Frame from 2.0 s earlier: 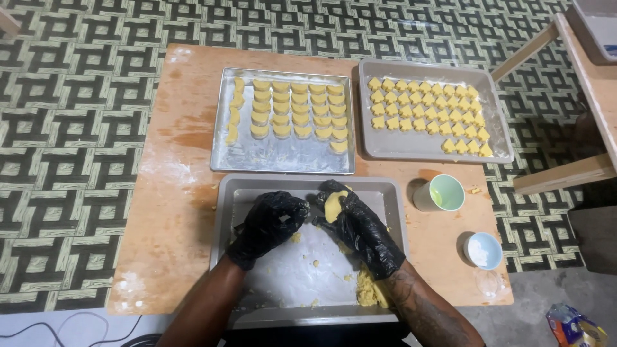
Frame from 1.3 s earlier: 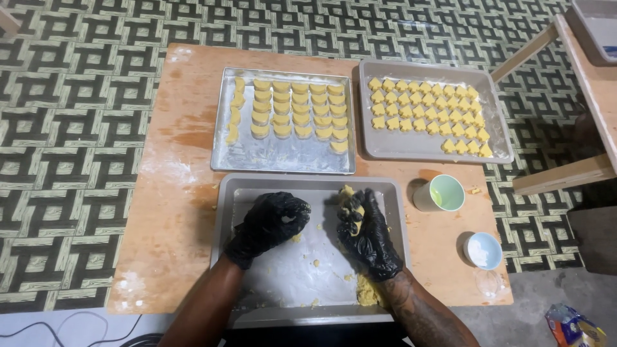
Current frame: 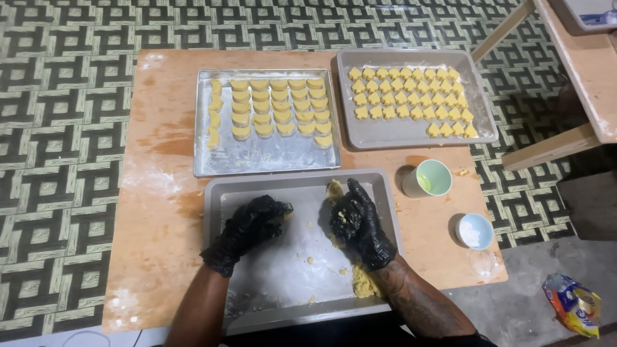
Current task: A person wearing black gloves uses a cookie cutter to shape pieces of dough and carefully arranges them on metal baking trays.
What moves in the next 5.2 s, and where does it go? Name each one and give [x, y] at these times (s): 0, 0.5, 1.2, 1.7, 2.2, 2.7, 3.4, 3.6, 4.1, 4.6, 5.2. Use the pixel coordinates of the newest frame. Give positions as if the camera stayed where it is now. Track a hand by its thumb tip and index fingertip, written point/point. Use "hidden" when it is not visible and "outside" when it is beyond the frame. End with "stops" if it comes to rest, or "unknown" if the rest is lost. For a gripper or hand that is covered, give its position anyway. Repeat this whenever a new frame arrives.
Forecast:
metal crescent cookie cutter: [286, 214] [290, 211] [289, 216] [296, 207] [299, 208] [294, 204] [271, 200] [278, 202] [285, 214] [289, 209] [288, 205]
small piece of yellow dough: [342, 217] [338, 194] [341, 221] [333, 197] [333, 196] [320, 202] [305, 203] [301, 203] [320, 212] [309, 201] [309, 203]
left hand: [281, 234]/[281, 207] [298, 218]/[295, 199] [299, 231]/[295, 209] [296, 216]/[291, 199] [288, 209]/[280, 191] [288, 205]/[284, 189] [279, 201]/[267, 194] [280, 203]/[273, 196] [287, 220]/[283, 208] [283, 218]/[283, 203] [295, 218]/[283, 205]
right hand: [350, 178]/[363, 217] [342, 173]/[321, 175] [351, 177]/[349, 198] [336, 181]/[316, 177] [325, 187]/[328, 177] [313, 194]/[314, 186] [288, 207]/[278, 204] [295, 207]/[287, 193] [295, 188]/[299, 199] [303, 181]/[298, 181] [293, 198]/[293, 186]

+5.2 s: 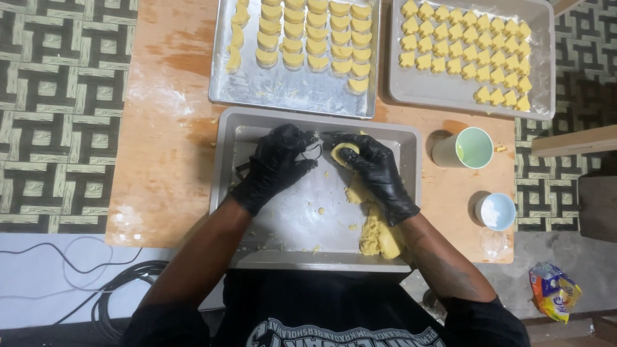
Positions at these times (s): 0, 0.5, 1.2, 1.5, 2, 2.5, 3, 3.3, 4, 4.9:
metal crescent cookie cutter: [311, 150] [312, 152] [314, 155] [315, 156] [312, 159] [313, 163] [315, 163] [314, 163] [316, 162] [310, 169]
small piece of yellow dough: [343, 152] [317, 151] [315, 154] [316, 155] [316, 160] [313, 163] [315, 162] [313, 162] [317, 161] [310, 168]
left hand: [315, 166]/[305, 149] [307, 155]/[299, 152] [305, 150]/[292, 146] [308, 161]/[295, 156] [317, 180]/[308, 152] [317, 175]/[315, 154] [311, 175]/[310, 157] [319, 175]/[320, 145] [312, 166]/[313, 155] [301, 165]/[292, 163]
right hand: [327, 144]/[328, 129] [311, 158]/[310, 144] [311, 182]/[319, 140] [334, 169]/[334, 148] [321, 172]/[321, 148] [308, 174]/[311, 155] [328, 186]/[328, 166] [327, 164]/[331, 150] [326, 166]/[333, 155] [294, 200]/[308, 152]

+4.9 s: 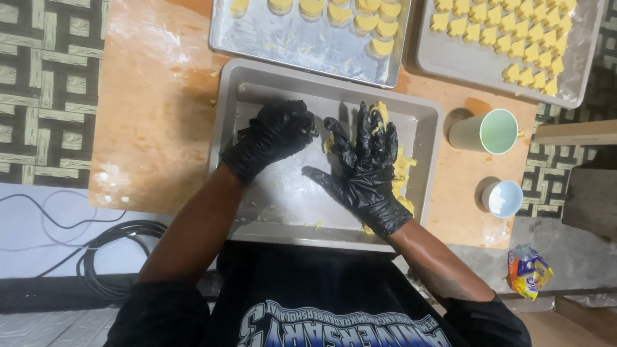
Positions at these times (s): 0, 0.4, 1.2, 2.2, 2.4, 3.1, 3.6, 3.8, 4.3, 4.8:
right hand: [304, 174]/[325, 122] [314, 165]/[335, 118] [302, 180]/[325, 115] [299, 198]/[307, 130] [298, 194]/[302, 133] [305, 185]/[318, 120] [312, 183]/[329, 119] [314, 185]/[330, 121] [303, 178]/[336, 112] [302, 182]/[318, 120]

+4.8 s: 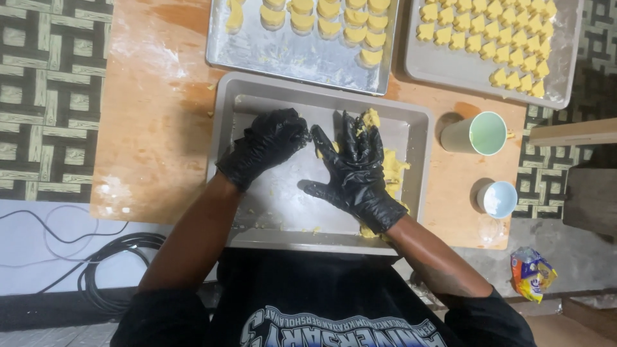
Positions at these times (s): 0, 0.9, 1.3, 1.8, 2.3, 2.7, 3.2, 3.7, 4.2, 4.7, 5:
left hand: [306, 140]/[298, 141] [309, 139]/[296, 141] [310, 145]/[304, 136] [308, 148]/[305, 128] [307, 141]/[300, 141] [307, 142]/[304, 132] [305, 137]/[299, 137] [306, 141]/[301, 138] [308, 147]/[307, 136] [303, 153]/[308, 131] [298, 152]/[300, 133]
right hand: [299, 189]/[312, 128] [297, 199]/[305, 135] [296, 199]/[305, 129] [299, 193]/[310, 129] [300, 183]/[320, 124] [303, 184]/[323, 124] [311, 182]/[329, 124] [335, 167]/[352, 125] [306, 186]/[331, 126] [304, 182]/[325, 123] [304, 188]/[318, 128]

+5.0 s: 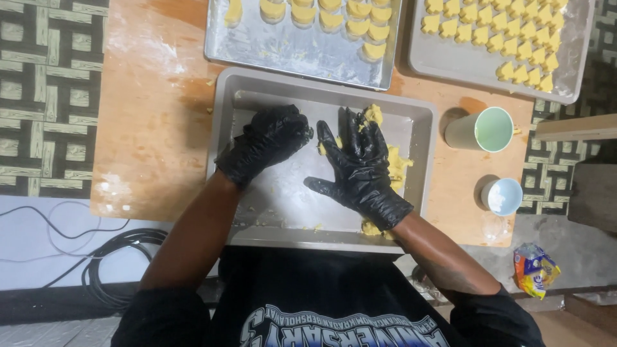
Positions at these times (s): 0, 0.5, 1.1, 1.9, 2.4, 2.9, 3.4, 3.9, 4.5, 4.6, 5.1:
small piece of yellow dough: [327, 146] [327, 146] [327, 146] [335, 145] stops
left hand: [298, 149]/[300, 129] [301, 148]/[301, 131] [301, 150]/[300, 137] [326, 159]/[337, 131] [318, 147]/[323, 123] [328, 154]/[329, 118] [334, 149]/[334, 130] [326, 144]/[328, 128] [321, 145]/[326, 131] [322, 147]/[326, 131] [332, 152]/[331, 132]
right hand: [304, 186]/[318, 125] [299, 192]/[309, 131] [329, 157]/[348, 122] [331, 170]/[339, 157] [334, 166]/[338, 151] [336, 173]/[341, 130] [325, 172]/[358, 125] [356, 162]/[350, 153] [348, 149]/[343, 131] [346, 150]/[344, 128] [344, 152]/[342, 129]

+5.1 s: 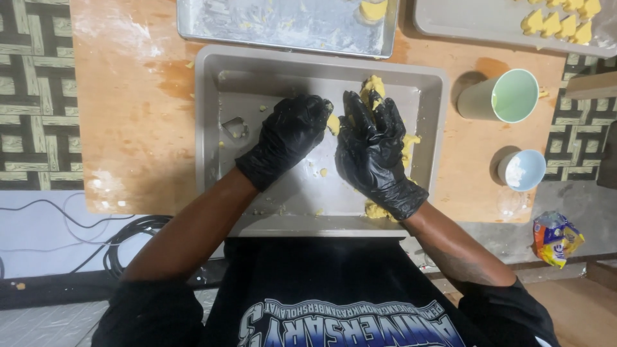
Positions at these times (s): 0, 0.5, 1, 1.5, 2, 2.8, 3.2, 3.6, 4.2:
metal crescent cookie cutter: [333, 125] [333, 128] [326, 132] [320, 137] [320, 137] [344, 113] [338, 120] [338, 124] [339, 128]
small piece of yellow dough: [333, 124] [333, 126] [326, 131] [319, 137] [319, 137] [342, 113] [337, 119] [338, 122] [339, 124]
left hand: [330, 134]/[328, 112] [328, 132]/[329, 114] [335, 132]/[335, 118] [310, 111]/[298, 114] [294, 98]/[296, 82] [339, 138]/[339, 86] [338, 135]/[336, 101] [333, 137]/[332, 106] [340, 140]/[334, 107]
right hand: [340, 136]/[336, 110] [342, 138]/[335, 110] [349, 133]/[342, 114] [367, 124]/[356, 106] [325, 137]/[308, 123] [330, 121]/[334, 73] [327, 122]/[333, 91] [326, 124]/[344, 80] [324, 129]/[336, 106]

